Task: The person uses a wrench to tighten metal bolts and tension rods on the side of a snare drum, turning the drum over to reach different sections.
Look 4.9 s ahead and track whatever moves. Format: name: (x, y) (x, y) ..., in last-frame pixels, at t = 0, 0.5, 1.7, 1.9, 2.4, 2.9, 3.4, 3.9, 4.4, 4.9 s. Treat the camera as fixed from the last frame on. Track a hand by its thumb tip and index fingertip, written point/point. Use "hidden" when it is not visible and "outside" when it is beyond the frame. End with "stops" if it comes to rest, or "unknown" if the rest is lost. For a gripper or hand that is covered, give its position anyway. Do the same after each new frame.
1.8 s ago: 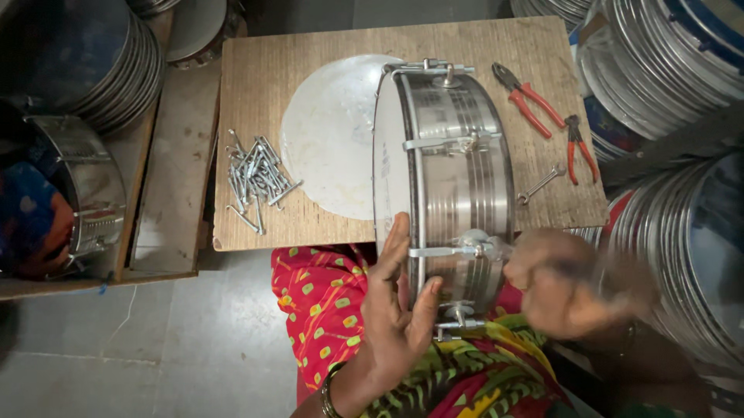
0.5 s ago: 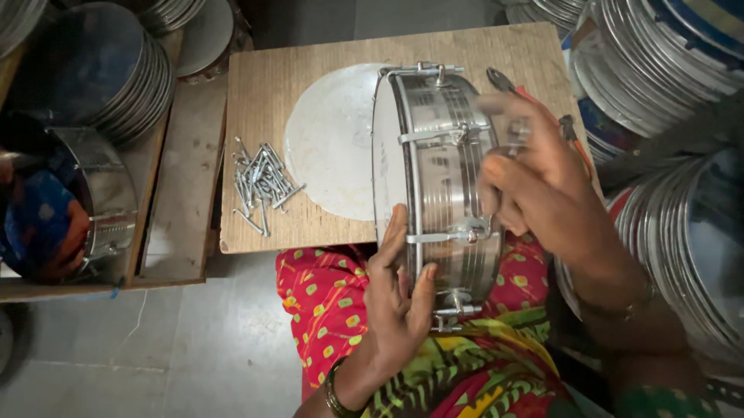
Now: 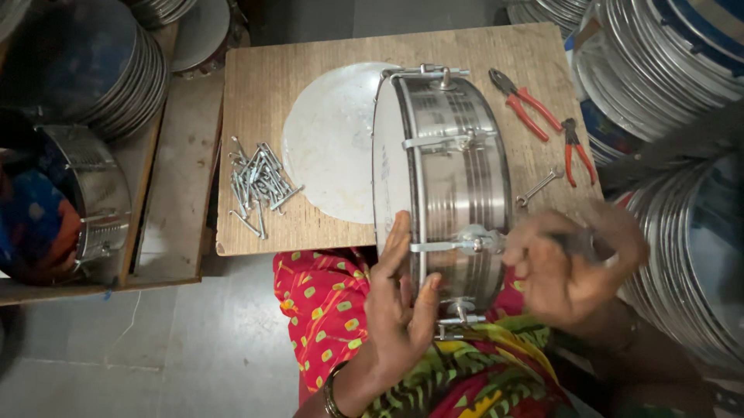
chrome snare drum: (445, 197) (442, 200) (446, 209) (450, 221) (452, 235) (441, 234) (441, 230) (444, 228) stops
steel wrench: (552, 242) (567, 202) (551, 229) (557, 254) (609, 384) (561, 283) (534, 217) (534, 280) (541, 177) (531, 197)
left hand: (433, 275)/(404, 235) (428, 273)/(400, 236) (430, 263)/(372, 212) (440, 222)/(365, 159) (424, 274)/(383, 209) (419, 302)/(381, 245) (428, 304)/(387, 250) (428, 302)/(384, 244) (429, 303)/(393, 242) (431, 308)/(397, 248)
right hand: (537, 247)/(586, 221) (557, 191)/(582, 127) (532, 229)/(562, 187) (530, 251)/(563, 216) (619, 406)/(639, 399) (543, 291)/(614, 279) (514, 221)/(529, 170) (545, 304)/(539, 284) (552, 182)/(509, 146) (515, 197)/(517, 147)

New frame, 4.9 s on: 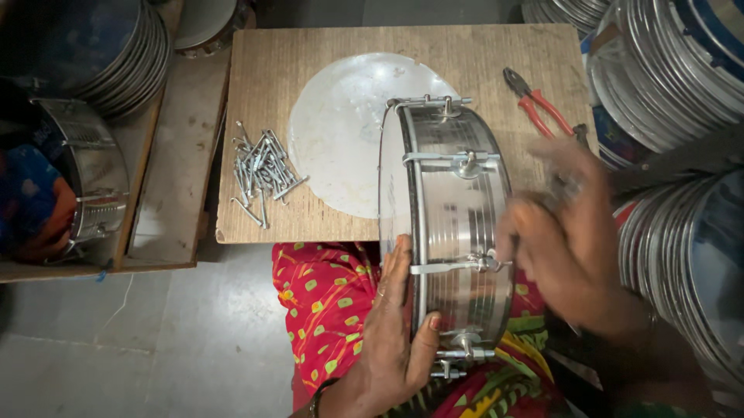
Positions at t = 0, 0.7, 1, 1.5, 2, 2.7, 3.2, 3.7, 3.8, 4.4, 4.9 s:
chrome snare drum: (449, 232) (448, 227) (444, 231) (445, 228) (448, 233) (449, 234) (444, 235) (444, 237) (445, 236) (434, 248) (411, 223)
steel wrench: (541, 209) (546, 238) (535, 186) (534, 215) (547, 310) (574, 294) (530, 206) (546, 263) (528, 205) (592, 212) (489, 201)
left hand: (429, 315)/(398, 253) (421, 312)/(388, 253) (420, 308)/(380, 248) (422, 310)/(387, 252) (424, 313)/(392, 250) (426, 315)/(395, 255) (423, 312)/(390, 248) (425, 316)/(394, 254) (427, 318)/(395, 255) (367, 284)/(369, 221) (365, 224)/(392, 227)
right hand: (525, 208)/(529, 156) (529, 231)/(559, 190) (519, 180)/(523, 121) (516, 214)/(528, 159) (536, 304)/(582, 333) (549, 288)/(605, 241) (509, 207)/(513, 153) (531, 267)/(531, 220) (521, 210)/(531, 152) (601, 178)/(597, 139) (483, 201)/(477, 209)

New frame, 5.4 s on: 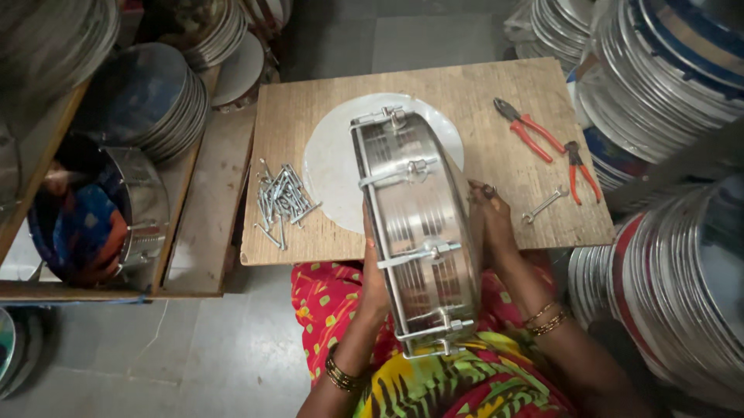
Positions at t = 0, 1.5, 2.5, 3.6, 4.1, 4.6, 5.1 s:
chrome snare drum: (418, 230) (418, 214) stops
steel wrench: (487, 193) (495, 267) (504, 260) (516, 228) (465, 192) (498, 280) (513, 226)
left hand: (367, 243)/(370, 211) (416, 266)/(392, 212) (417, 274)/(374, 217) (414, 273)/(387, 258) stops
right hand: (477, 189)/(468, 183) (513, 307)/(507, 282) (498, 264)/(497, 248) (488, 227)/(491, 212) (462, 185)/(448, 152) (500, 270)/(498, 255) (502, 228)/(501, 189)

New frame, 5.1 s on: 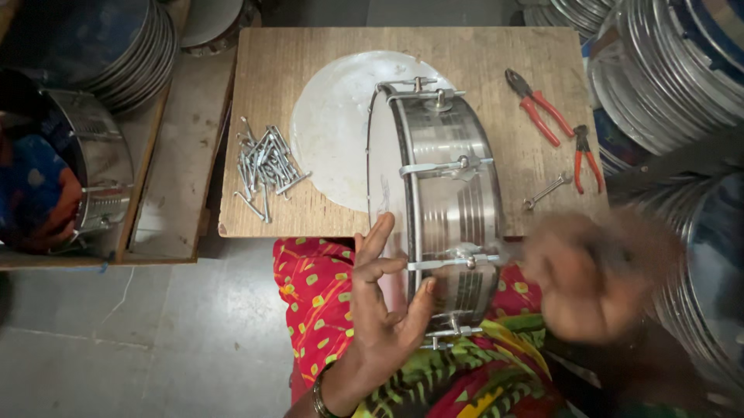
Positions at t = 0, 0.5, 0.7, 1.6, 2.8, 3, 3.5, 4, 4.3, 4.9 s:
chrome snare drum: (438, 211) (436, 210) (439, 209) (439, 213) (441, 208) (438, 209) (443, 209) (438, 214) (449, 234) (446, 239)
steel wrench: (570, 253) (485, 190) (579, 257) (577, 309) (537, 238) (519, 201) (540, 301) (523, 210) (539, 222) (573, 258)
left hand: (426, 279)/(398, 264) (425, 280)/(398, 263) (426, 279)/(398, 263) (427, 281)/(400, 266) (429, 280)/(399, 265) (429, 279)/(400, 264) (429, 284)/(399, 269) (427, 275)/(401, 260) (452, 209)/(436, 156) (446, 256)/(441, 210)
right hand: (550, 250)/(563, 209) (475, 192)/(454, 154) (556, 261)/(526, 238) (549, 320)/(551, 313) (531, 229)/(541, 185) (515, 195)/(510, 148) (526, 297)/(557, 287) (511, 199)/(507, 155) (528, 213)/(536, 167) (573, 244)/(613, 240)

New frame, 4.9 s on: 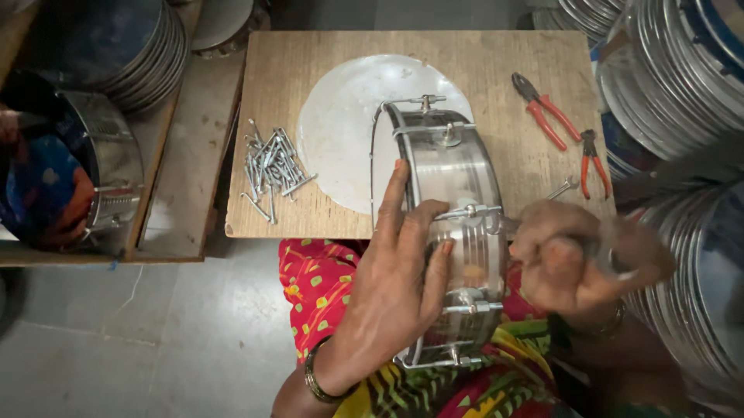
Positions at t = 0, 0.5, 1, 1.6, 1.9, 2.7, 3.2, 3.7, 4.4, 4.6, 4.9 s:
chrome snare drum: (442, 230) (439, 229) (438, 229) (437, 230) (438, 231) (435, 229) (433, 232) (432, 235) (435, 235) (434, 246) (431, 241)
steel wrench: (564, 246) (517, 143) (542, 227) (553, 233) (513, 155) (517, 167) (553, 208) (468, 140) (523, 196) (481, 151) (551, 216)
left hand: (442, 247)/(436, 202) (444, 249)/(441, 201) (446, 255)/(439, 206) (437, 255)/(433, 206) (435, 254)/(435, 205) (432, 251)/(435, 200) (423, 257)/(426, 207) (428, 255)/(427, 207) (428, 259)/(431, 208) (427, 264)/(430, 214) (416, 264)/(419, 215)
right hand: (564, 233)/(600, 226) (494, 137)/(487, 98) (520, 212)/(502, 208) (538, 221)/(557, 180) (497, 144)/(492, 104) (501, 160)/(500, 113) (535, 194)/(552, 154) (450, 129)/(429, 105) (507, 185)/(522, 144) (464, 138)/(448, 99) (540, 202)/(550, 169)

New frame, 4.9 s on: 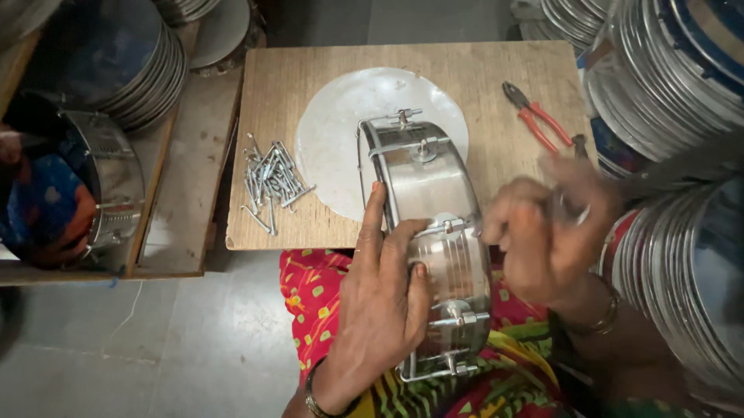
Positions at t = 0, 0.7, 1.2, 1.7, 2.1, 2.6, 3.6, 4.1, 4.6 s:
chrome snare drum: (428, 244) (428, 251) (427, 272) (387, 255) (398, 242) (404, 212) (400, 209) (398, 221) (402, 223)
steel wrench: (541, 215) (474, 151) (562, 199) (479, 219) (473, 206) (478, 177) (470, 175) (493, 196) (536, 245)
left hand: (413, 267)/(415, 219) (426, 266)/(423, 218) (413, 276)/(402, 236) (325, 271)/(305, 216) (360, 254)/(367, 235) (354, 226)/(372, 204) (385, 237)/(385, 217) (386, 238)/(380, 224) (402, 243)/(392, 225)
right hand: (530, 203)/(537, 170) (453, 137)/(434, 107) (553, 181)/(576, 127) (491, 200)/(472, 200) (472, 206)/(464, 197) (478, 177)/(469, 171) (468, 173)/(458, 170) (496, 170)/(485, 167) (565, 231)/(582, 213)

